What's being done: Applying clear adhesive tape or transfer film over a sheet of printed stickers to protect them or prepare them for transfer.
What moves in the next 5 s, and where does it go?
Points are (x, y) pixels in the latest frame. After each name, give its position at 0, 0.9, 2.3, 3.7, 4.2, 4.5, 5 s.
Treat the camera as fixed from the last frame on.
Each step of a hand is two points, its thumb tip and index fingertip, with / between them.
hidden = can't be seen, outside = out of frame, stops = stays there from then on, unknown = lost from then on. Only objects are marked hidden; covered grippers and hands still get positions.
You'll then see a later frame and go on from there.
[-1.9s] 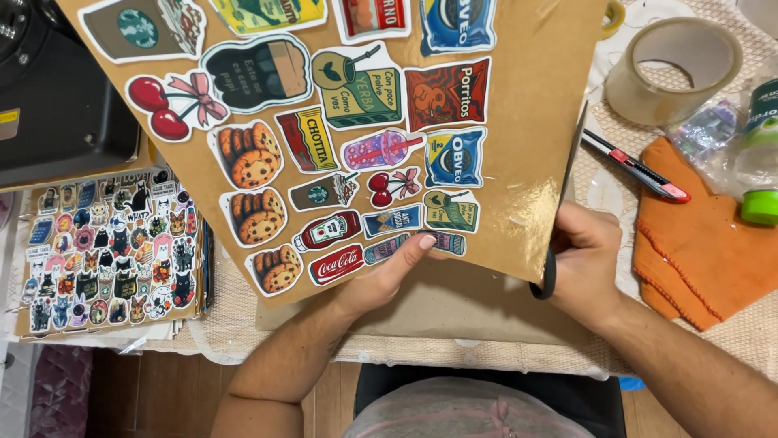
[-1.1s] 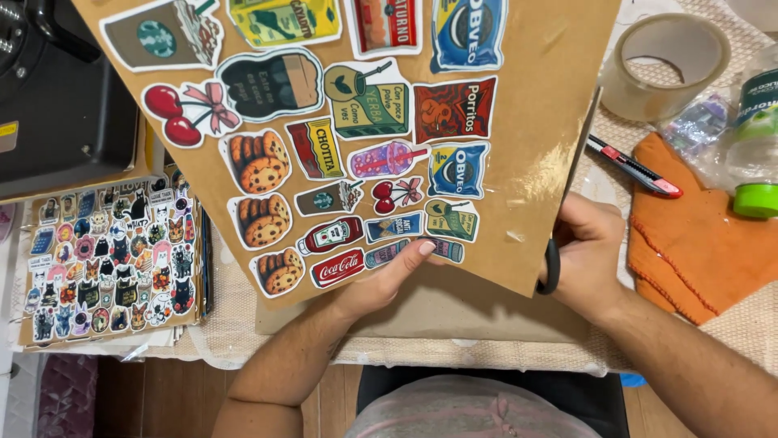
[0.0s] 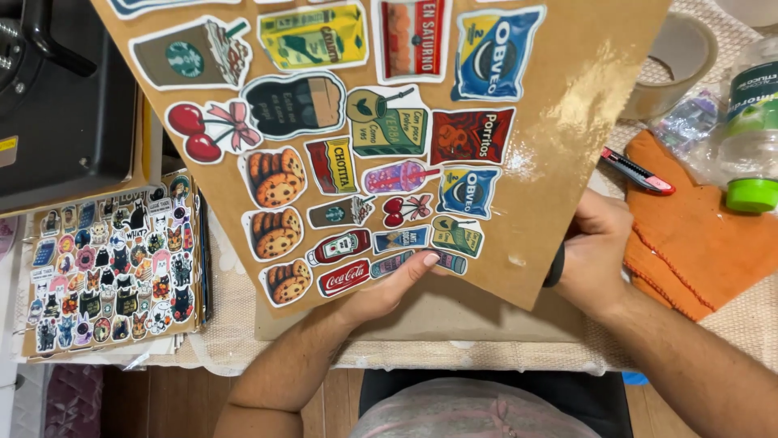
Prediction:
brown sheet of snack stickers: (391, 128) (395, 127) (393, 129) (266, 199) (319, 233) stops
black-handled scissors: (559, 249) (586, 192) (677, 110) (523, 204) (513, 282) (529, 301) (514, 338)
left hand: (444, 270)/(446, 252) (437, 262)/(452, 253) (416, 306)/(434, 328) (352, 298)/(334, 267) (460, 341)/(473, 302) (460, 336)/(462, 296) (445, 314)/(452, 317)
right hand: (496, 223)/(536, 227) (499, 219)/(538, 218) (623, 165)/(640, 133) (482, 246)/(497, 222) (518, 277)/(520, 269) (549, 304)/(532, 279) (503, 338)/(509, 323)

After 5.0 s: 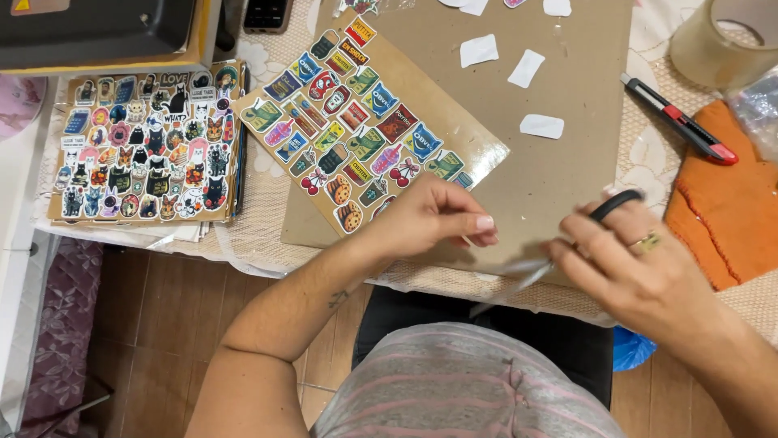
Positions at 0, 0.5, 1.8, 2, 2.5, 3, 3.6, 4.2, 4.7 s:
brown sheet of snack stickers: (371, 137) (371, 137) (371, 137) (371, 137) (371, 137) (369, 139) (406, 186) (438, 195) (434, 180)
black-handled scissors: (553, 258) (650, 181) (613, 183) stops
yellow-green packet sticker: (541, 125) (541, 125) (541, 125) (541, 125) (541, 125) (541, 125) (546, 113) (571, 84) (536, 80)
left hand: (491, 224)/(494, 232) (433, 197)/(456, 192) (500, 325)/(553, 213) (484, 280)/(483, 161) (424, 254)/(445, 180) (364, 261)/(373, 253) (496, 302)/(485, 290) (440, 309)/(461, 252) (297, 156)/(305, 136)
right hand: (545, 253)/(556, 239) (662, 210)/(677, 230) (723, 317)/outside (551, 271)/(543, 156) (520, 301)/(504, 280) (600, 324)/(591, 299) (555, 132)/(567, 106) (596, 83)/(613, 46) (628, 170)/(624, 140)

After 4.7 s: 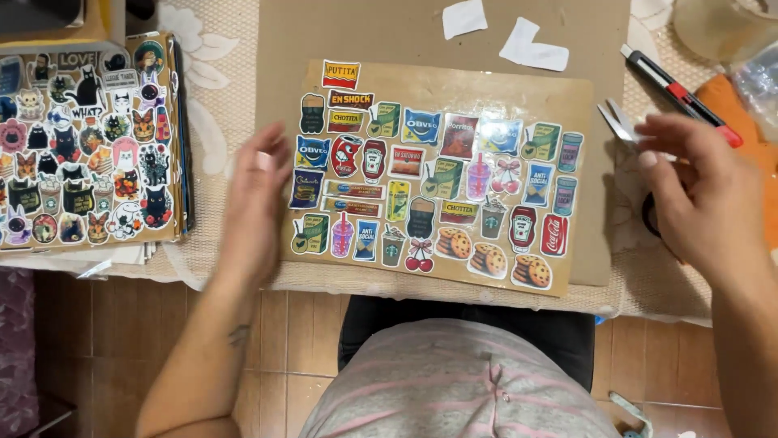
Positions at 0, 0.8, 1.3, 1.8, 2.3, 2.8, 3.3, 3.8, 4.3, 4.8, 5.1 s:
oval pie sticker: outside outside outside outside outside outside (439, 7) (413, 77) (398, 83) (388, 79) (382, 78)
left hand: (274, 157)/(278, 127) (297, 159)/(284, 120) (290, 164)/(296, 132) (294, 172)/(299, 131) (301, 177)/(299, 135) (304, 184)/(300, 144) (324, 118)/(326, 91) (371, 133)/(356, 82) (374, 132)/(361, 82) (373, 133)/(375, 87) (373, 134)/(368, 79)
right hand: (652, 157)/(649, 123) (594, 191)/(612, 147) (596, 181)/(610, 136) unknown

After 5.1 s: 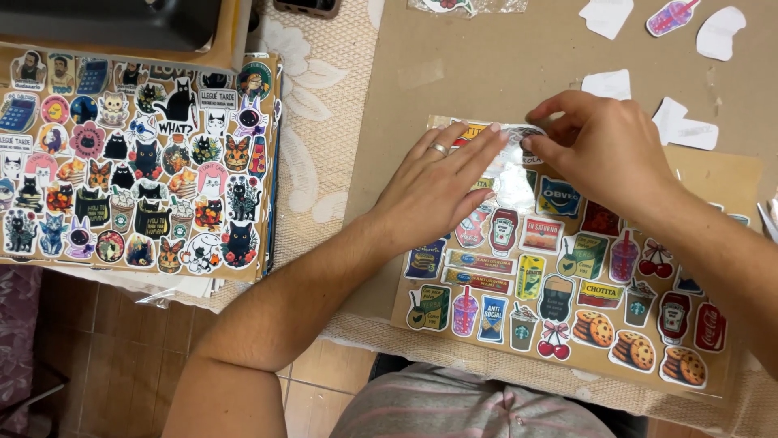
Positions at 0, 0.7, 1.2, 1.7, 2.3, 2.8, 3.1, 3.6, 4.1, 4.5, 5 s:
dark blue chocolate wrapper sticker: (607, 85) (607, 85) (604, 89) (590, 145) (521, 209) (489, 181) (489, 183) (480, 166) (468, 146) (458, 93) (451, 86)
green yerba mate sticker: (605, 15) (605, 15) (605, 15) (605, 15) (605, 15) (605, 15) (605, 15) (613, 17) (604, 29) (602, 38) (515, 155)
left hand: (488, 194)/(498, 138) (487, 191)/(508, 136) (481, 191)/(500, 154) (481, 191)/(501, 152) (503, 219)/(508, 193) (465, 177)/(478, 174) (468, 174)/(481, 176) (451, 167)/(462, 160) (452, 169)/(453, 139) (471, 183)/(441, 98) (467, 174)/(439, 98)
right hand: (532, 141)/(535, 121) (527, 139)/(561, 104) (626, 111)/(623, 82) (606, 154)/(592, 123) (560, 230)/(539, 216) (750, 42)/(756, 33) (652, 86)/(662, 68) (592, 54)/(609, 19) (590, 49)/(607, 24) (587, 56)/(608, 32) (523, 145)/(539, 128)

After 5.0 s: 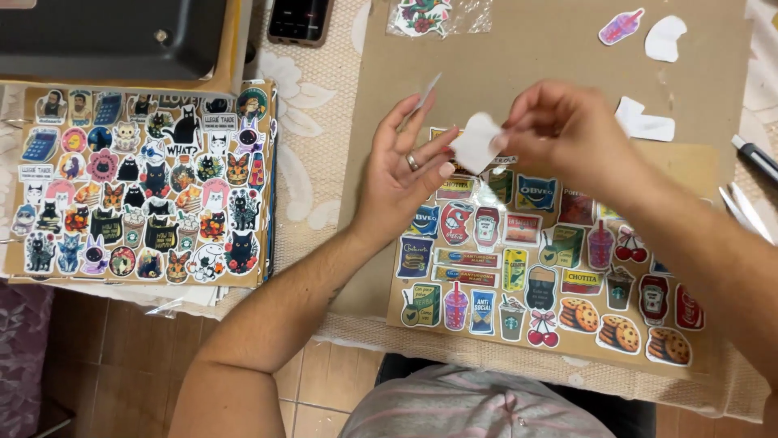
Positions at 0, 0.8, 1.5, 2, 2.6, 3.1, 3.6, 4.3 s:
dark blue chocolate wrapper sticker: (427, 92) (438, 104) (446, 115) (446, 110) (452, 112) (453, 113) (437, 111) (576, 118)
green yerba mate sticker: (478, 142) (466, 174) (463, 181) (461, 181) (466, 183) (467, 183) (469, 177) (647, 235)
left hand: (448, 171)/(418, 105) (449, 172)/(429, 114) (450, 178)/(436, 119) (450, 177)/(435, 117) (455, 181)/(438, 115) (455, 182)/(439, 118) (441, 177)/(420, 117) (569, 219)/(553, 128)
right hand: (498, 144)/(512, 127) (544, 158)/(546, 163) (563, 144)/(563, 157) (553, 147)/(538, 158) (496, 187)/(513, 192) (569, 193)/(594, 146) (761, 352)/(776, 363) (660, 262)/(649, 237)

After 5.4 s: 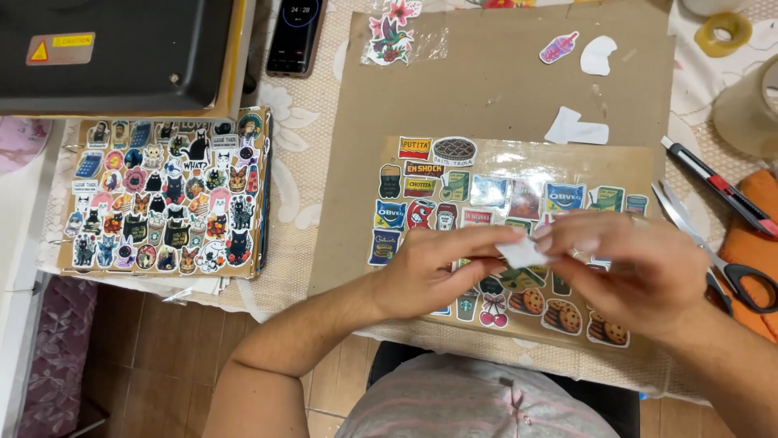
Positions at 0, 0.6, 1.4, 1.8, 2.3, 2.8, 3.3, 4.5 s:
dark blue chocolate wrapper sticker: (523, 252) (500, 153) (491, 157) (488, 155) (524, 156) stops
green yerba mate sticker: hidden (420, 212) (430, 211) (432, 216) (433, 215) (433, 215) (433, 216) (440, 216)
left hand: (492, 265)/(510, 226) (422, 189)/(437, 174) (432, 193)/(442, 178) (435, 196)/(446, 183) (434, 197)/(446, 184) (434, 198)/(446, 184) (436, 198)/(446, 185) (438, 196)/(449, 191)
right hand: (553, 257)/(577, 246) (518, 143)/(531, 113) (509, 147)/(522, 107) (503, 146)/(519, 105) (543, 143)/(561, 101) (542, 148)/(563, 104) (540, 149)/(552, 104) (598, 133)/(579, 87)

